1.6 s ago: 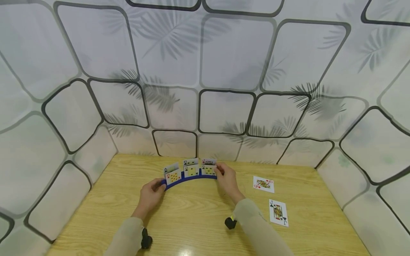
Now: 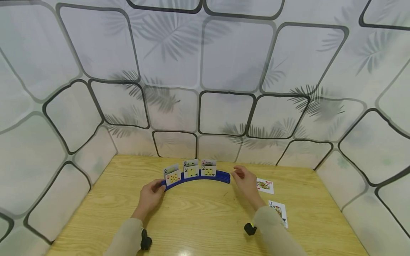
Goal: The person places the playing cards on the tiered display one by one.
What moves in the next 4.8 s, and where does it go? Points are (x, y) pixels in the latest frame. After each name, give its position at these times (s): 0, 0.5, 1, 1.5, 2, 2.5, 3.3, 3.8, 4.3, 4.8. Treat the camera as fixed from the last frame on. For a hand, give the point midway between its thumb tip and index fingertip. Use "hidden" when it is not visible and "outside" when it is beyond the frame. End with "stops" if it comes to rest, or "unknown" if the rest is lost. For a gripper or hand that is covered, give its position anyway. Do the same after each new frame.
right hand: (232, 170) (242, 172) (255, 174) (262, 180) (266, 182) (266, 183) (266, 184) (265, 184) (266, 184) (265, 177)

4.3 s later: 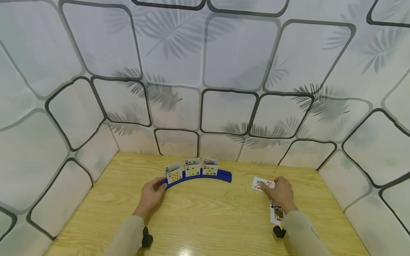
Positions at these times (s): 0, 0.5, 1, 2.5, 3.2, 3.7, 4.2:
red queen playing card: (263, 184) (263, 182) (259, 178) (237, 166) (231, 165) (228, 165) (227, 166)
right hand: (267, 184) (267, 177) (263, 169) (237, 161) (231, 160) (229, 161) (228, 161)

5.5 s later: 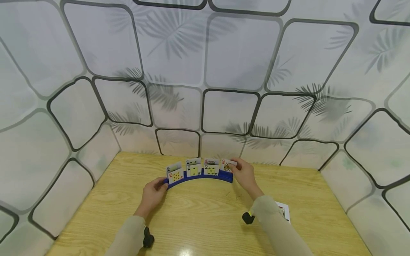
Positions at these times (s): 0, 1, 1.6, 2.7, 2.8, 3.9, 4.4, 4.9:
right hand: (228, 162) (245, 170) (270, 187) (284, 208) (283, 209) (283, 210) (285, 208) (284, 201)

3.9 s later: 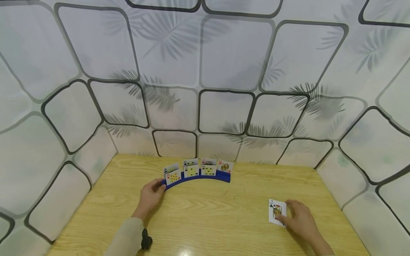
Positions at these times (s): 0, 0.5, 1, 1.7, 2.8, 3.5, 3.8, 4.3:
jack of clubs playing card: (277, 213) (278, 212) (274, 207) (264, 197) (244, 183) (232, 176) (229, 175) (226, 173)
right hand: (280, 209) (282, 206) (281, 199) (270, 191) (250, 181) (239, 174) (235, 173) (232, 172)

